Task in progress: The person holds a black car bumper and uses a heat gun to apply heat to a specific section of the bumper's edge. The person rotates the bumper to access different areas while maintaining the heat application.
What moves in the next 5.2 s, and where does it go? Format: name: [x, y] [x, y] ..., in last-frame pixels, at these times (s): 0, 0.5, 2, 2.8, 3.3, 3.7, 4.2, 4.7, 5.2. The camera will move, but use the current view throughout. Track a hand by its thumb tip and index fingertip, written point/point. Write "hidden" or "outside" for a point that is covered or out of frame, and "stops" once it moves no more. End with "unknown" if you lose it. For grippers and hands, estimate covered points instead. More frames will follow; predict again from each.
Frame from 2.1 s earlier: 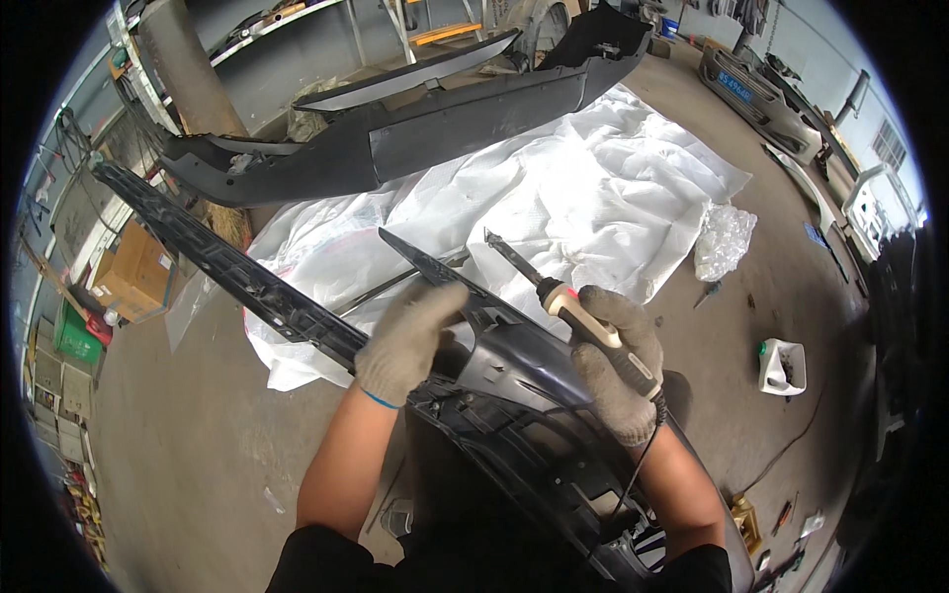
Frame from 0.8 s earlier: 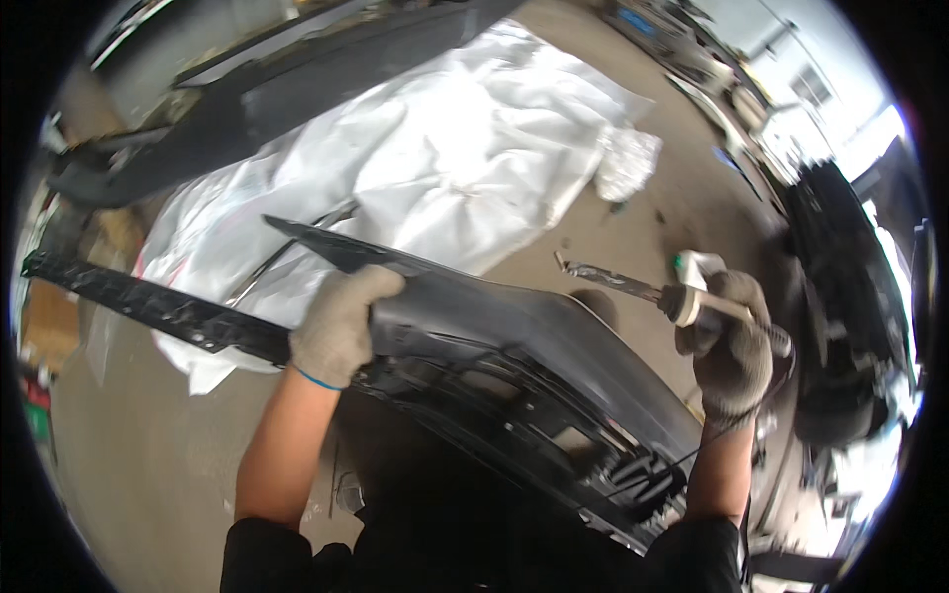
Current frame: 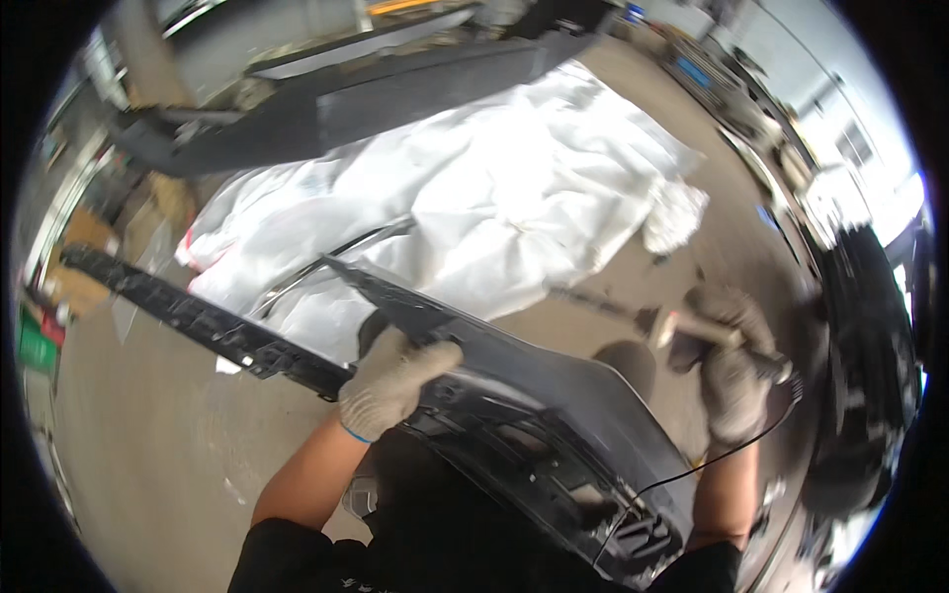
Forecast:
black car bumper grille: [512, 415] [495, 411] [490, 414] [484, 416] [491, 418] stops
corded heat tool with beige handle: [670, 323] [537, 316] [524, 328] [527, 336] [542, 335] [542, 334] [531, 334] stops
left hand: [461, 348]/[462, 318] [460, 370]/[450, 331] [463, 376]/[452, 350] [466, 377]/[456, 355] [466, 375]/[459, 357] [470, 375]/[454, 353] [474, 376]/[459, 341] stops
right hand: [704, 344]/[698, 315] [566, 330]/[554, 293] [558, 329]/[550, 305] [568, 338]/[553, 311] [591, 332]/[579, 301] [585, 331]/[571, 306] [572, 336]/[561, 311] [576, 345]/[561, 316] [572, 337]/[558, 312]

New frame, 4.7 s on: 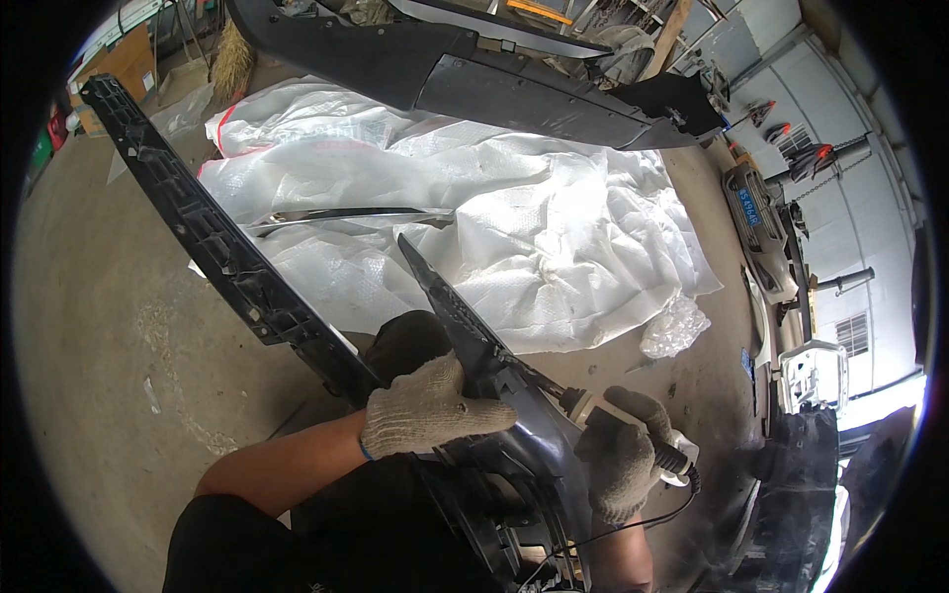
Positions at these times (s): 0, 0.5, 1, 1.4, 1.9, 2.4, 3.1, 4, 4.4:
corded heat tool with beige handle: [587, 408] [592, 404] [599, 404] [595, 402] [596, 402] [594, 400] [593, 398] [611, 397] [593, 397]
right hand: [639, 430]/[616, 396] [638, 422]/[618, 391] [654, 414]/[629, 389] [649, 415]/[621, 387] [646, 417]/[622, 389] [641, 414]/[620, 387] [645, 413]/[616, 386] [666, 409]/[632, 385] [589, 433]/[611, 400]

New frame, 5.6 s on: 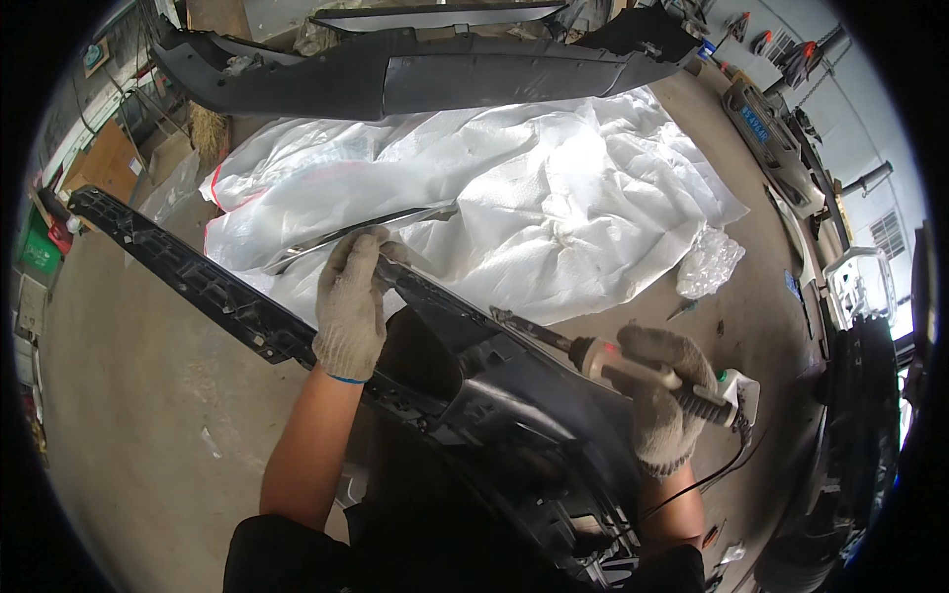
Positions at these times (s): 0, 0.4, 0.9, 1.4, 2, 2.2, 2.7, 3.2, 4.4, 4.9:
corded heat tool with beige handle: [605, 360] [583, 358] [580, 358] [587, 367] [578, 365] [578, 364] [577, 364] [576, 364] [584, 355] [586, 357]
right hand: [656, 390]/[633, 334] [612, 369]/[605, 334] [614, 375]/[604, 333] [630, 381]/[612, 345] [616, 387]/[605, 344] [621, 383]/[603, 342] [620, 383]/[602, 341] [618, 385]/[602, 344] [613, 360]/[608, 333] [631, 353]/[611, 329]

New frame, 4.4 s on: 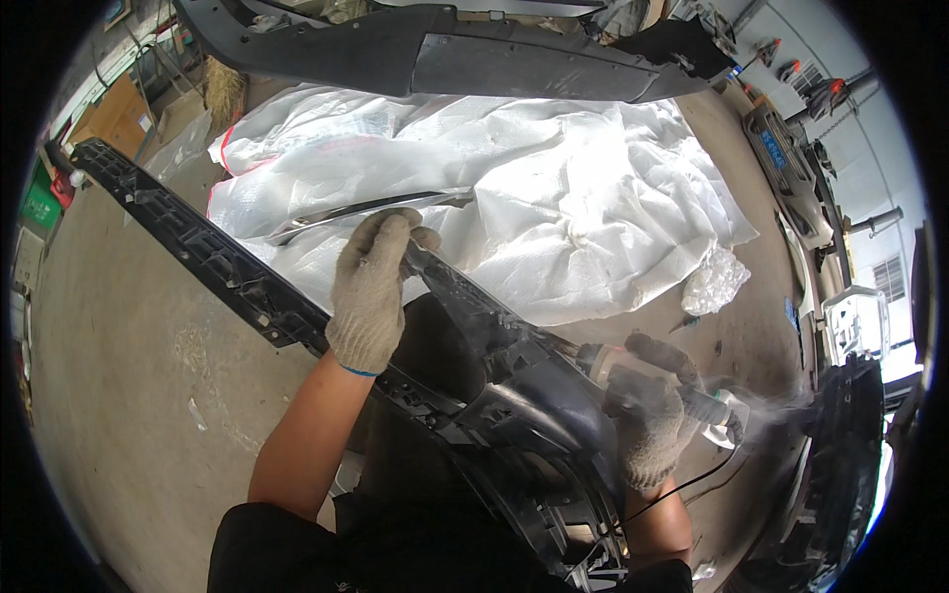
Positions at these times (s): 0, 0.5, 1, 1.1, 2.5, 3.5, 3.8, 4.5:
right hand: [643, 375]/[634, 345] [665, 370]/[639, 342] [668, 373]/[641, 340] [667, 374]/[641, 341] [665, 371]/[638, 338] [662, 366]/[631, 339] [662, 375]/[631, 341] [661, 366]/[633, 334]

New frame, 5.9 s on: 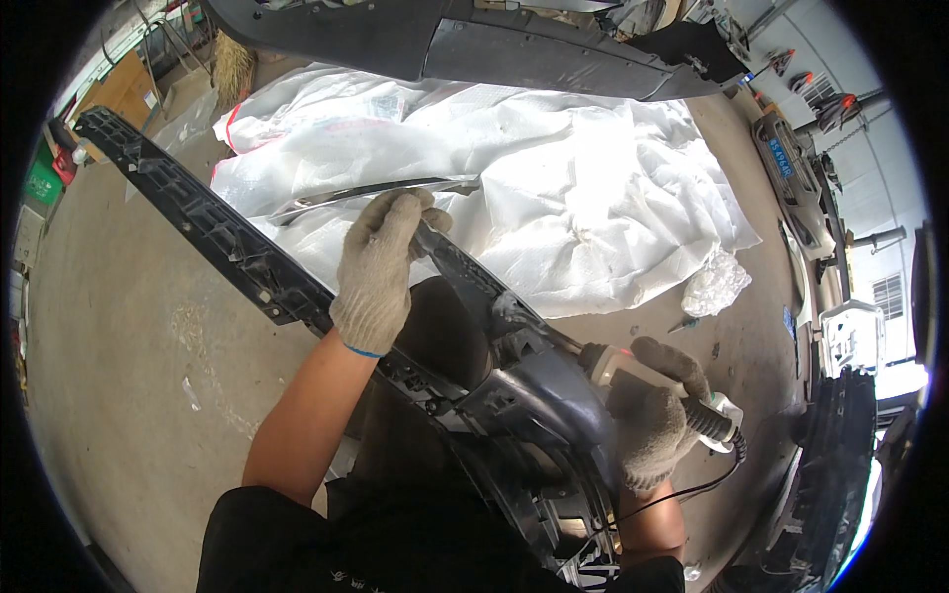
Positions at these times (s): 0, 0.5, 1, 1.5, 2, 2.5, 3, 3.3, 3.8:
corded heat tool with beige handle: [612, 369] [613, 373] [612, 372] [605, 376] [594, 381] [596, 372] stops
right hand: [667, 398]/[641, 342] [637, 403]/[640, 349] [654, 409]/[641, 357] [631, 424]/[634, 362] [599, 422]/[616, 373] [628, 420]/[624, 355] [621, 418]/[620, 351] [618, 417]/[617, 350] [614, 414]/[612, 352]

